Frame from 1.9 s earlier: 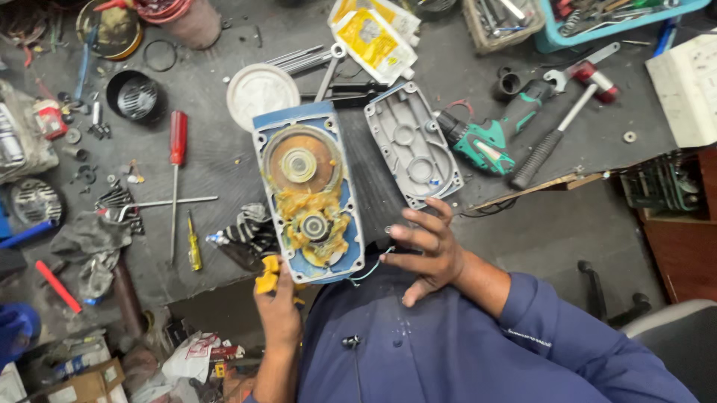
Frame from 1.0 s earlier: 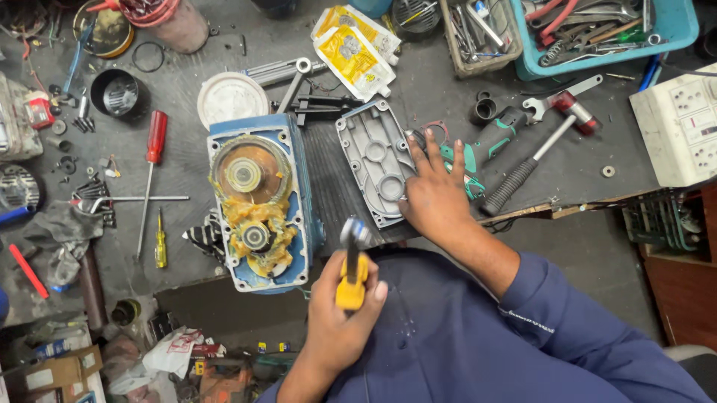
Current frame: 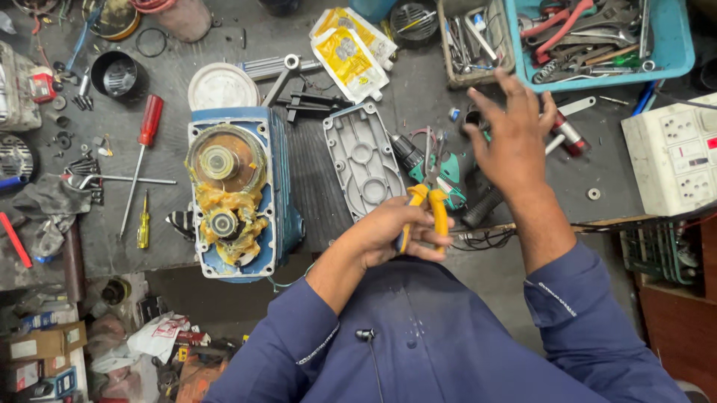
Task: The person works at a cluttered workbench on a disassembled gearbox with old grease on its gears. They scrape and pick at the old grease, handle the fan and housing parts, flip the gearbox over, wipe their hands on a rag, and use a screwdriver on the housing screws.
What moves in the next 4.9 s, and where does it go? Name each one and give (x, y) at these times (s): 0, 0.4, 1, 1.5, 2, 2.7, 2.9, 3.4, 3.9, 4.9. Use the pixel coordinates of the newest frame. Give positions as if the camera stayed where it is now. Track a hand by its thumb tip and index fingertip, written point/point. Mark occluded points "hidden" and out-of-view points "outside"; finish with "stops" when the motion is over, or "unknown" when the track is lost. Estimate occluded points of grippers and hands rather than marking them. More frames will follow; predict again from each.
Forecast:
yellow-handled long-nose pliers: (429, 196) (339, 284) (188, 254) (143, 191) stops
black-and-white striped rag: (181, 224) (181, 224) (181, 224) (181, 224) (194, 312) (145, 363) (160, 344) (198, 294) (140, 232) (125, 236)
small blue-and-white wrapper: (44, 257) (44, 257) (44, 257) (44, 257) (44, 257) (44, 257) (44, 257) (44, 257) (44, 257) (16, 282)
left hand: (429, 218)/(441, 208) (362, 291)/(368, 246) (217, 249)/(173, 236) (225, 220)/(208, 199) (165, 346)/(154, 336) (151, 364)/(201, 323) (174, 332)/(209, 302) (163, 402)/(177, 324) (176, 233)/(152, 210) (24, 297)/outside
right hand: (467, 131)/(471, 93) (472, 153)/(492, 117) (438, 175)/(452, 150) (439, 245)/(466, 232) (275, 318)/(269, 283) (180, 334)/(193, 313) (224, 286)/(213, 295) (260, 280)/(238, 260) outside/(120, 356) (261, 321)/(251, 303)

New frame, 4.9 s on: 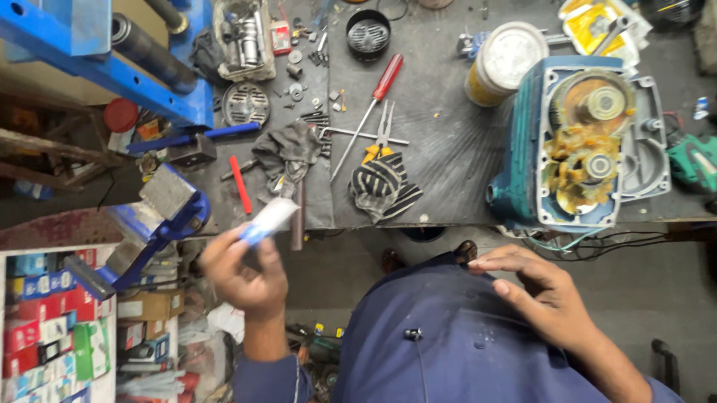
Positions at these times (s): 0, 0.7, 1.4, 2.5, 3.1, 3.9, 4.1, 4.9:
blue metal gearbox cover with silver inside: (645, 140) (645, 140) (590, 148) outside (711, 228) (632, 161) (626, 134) (596, 146)
small blue-and-white wrapper: (269, 221) (332, 258) (372, 281) stops
left hand: (269, 236)/(245, 239) (379, 269)/(382, 233) (438, 216)/(434, 200) (415, 196)/(418, 183) (424, 178)/(433, 154) (539, 244)/(587, 126) (578, 228)/(534, 118) (578, 206)/(547, 151)
right hand: (498, 287)/(483, 269) (608, 292)/(581, 262) (595, 192)/(627, 186) outside (696, 329)/(684, 202) (652, 196)/(658, 67) (672, 161)/(612, 16) (604, 92)/(529, 82)

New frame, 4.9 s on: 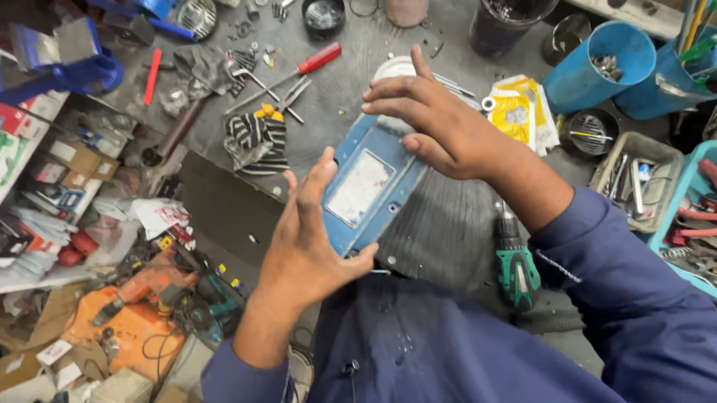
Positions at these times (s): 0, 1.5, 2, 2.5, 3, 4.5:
black-and-white striped rag: (257, 143) (257, 143) (257, 143) (257, 143) (262, 139) (292, 167)
red-faced mallet with black grip: (578, 314) (578, 314) (578, 314) (578, 314) (578, 314) (589, 326)
left hand: (373, 246)/(327, 164) (363, 238)/(309, 195) (358, 241)/(284, 216) (344, 254)/(293, 217) (264, 151)/(265, 132) (289, 176)/(295, 161)
right hand: (403, 144)/(371, 109) (360, 138)/(347, 123) (368, 124)/(359, 122) (408, 162)/(394, 106) (360, 278)/(382, 176) (559, 294)/(582, 344)

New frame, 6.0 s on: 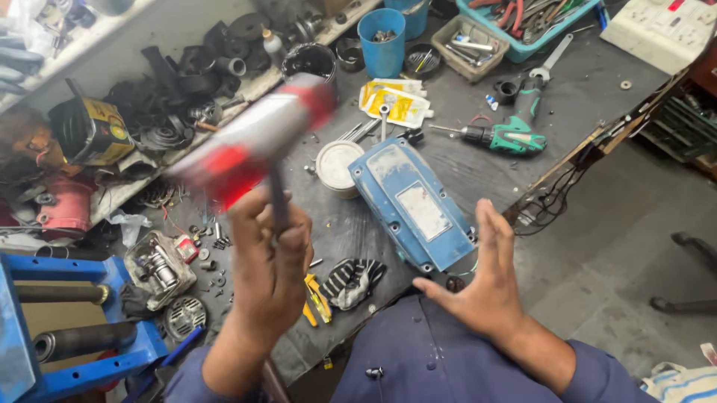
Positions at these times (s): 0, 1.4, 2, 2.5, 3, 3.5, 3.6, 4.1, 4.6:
black-and-white striped rag: (353, 282) (353, 282) (353, 282) (353, 282) (353, 282) (353, 274) (360, 273) (365, 274) (365, 274)
red-faced mallet with black grip: (274, 190) (358, 131) (372, 161) (318, 198) (318, 233) (314, 245) stops
left hand: (296, 231)/(285, 197) (341, 187)/(353, 128) (338, 219)/(362, 168) (324, 232)/(318, 192) (335, 266)/(321, 232) (372, 294)/(377, 274) (373, 293)/(377, 282) (364, 288)/(367, 286) (344, 281)/(344, 277)
right hand: (418, 282)/(476, 205) (417, 265)/(434, 202) (416, 267)/(435, 204) (419, 271)/(439, 203) (445, 258)/(456, 200) (489, 261)/(483, 225) (514, 255)/(498, 228) (516, 243)/(514, 220) (535, 198)/(538, 172)

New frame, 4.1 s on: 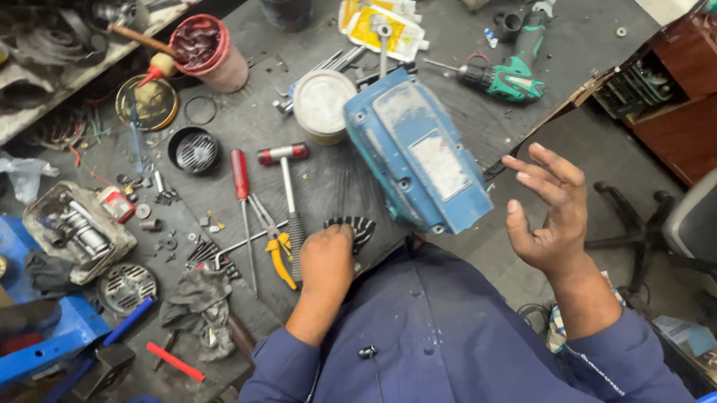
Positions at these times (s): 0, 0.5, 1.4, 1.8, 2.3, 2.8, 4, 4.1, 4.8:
left hand: (341, 244)/(345, 241) (320, 237)/(319, 232) (326, 273)/(303, 264) (324, 154)/(327, 124) (354, 130)/(383, 107) (353, 161)/(357, 118) (414, 231)/(388, 184) (418, 233)/(391, 187) (453, 251)/(414, 207)
right hand: (516, 199)/(525, 176) (527, 151)/(537, 124) (454, 154)/(439, 130) (467, 74)/(389, 69) (477, 76)/(398, 107) (513, 78)/(422, 88) (521, 142)/(440, 112) (527, 153)/(444, 117) (549, 196)/(466, 147)

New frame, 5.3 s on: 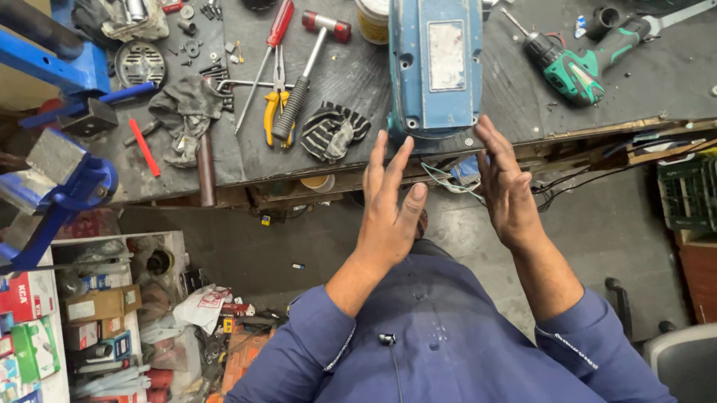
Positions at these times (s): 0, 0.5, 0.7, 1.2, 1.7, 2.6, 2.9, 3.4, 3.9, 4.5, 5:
black-and-white striped rag: (334, 131) (334, 131) (334, 131) (341, 125) (431, 220) (376, 240) (379, 197) (592, 164) (552, 179) (474, 206) (345, 166)
left hand: (423, 188)/(407, 142) (423, 166)/(387, 120) (440, 172)/(399, 127) (353, 141)/(336, 110) (411, 233)/(444, 217) (356, 209)/(379, 224) (311, 170)/(371, 164) (520, 292)/(525, 208) (564, 201)/(524, 159) (484, 247)/(473, 241) (360, 164)/(340, 171)
right hand: (534, 176)/(478, 126) (531, 161)/(477, 114) (531, 172)/(476, 125) (457, 254)/(444, 194) (429, 231)/(427, 198) (402, 283)/(375, 242) (413, 267)/(406, 237) (594, 170)/(590, 131) (559, 257)/(526, 226) (642, 141)/(622, 39) (537, 142)/(564, 89)

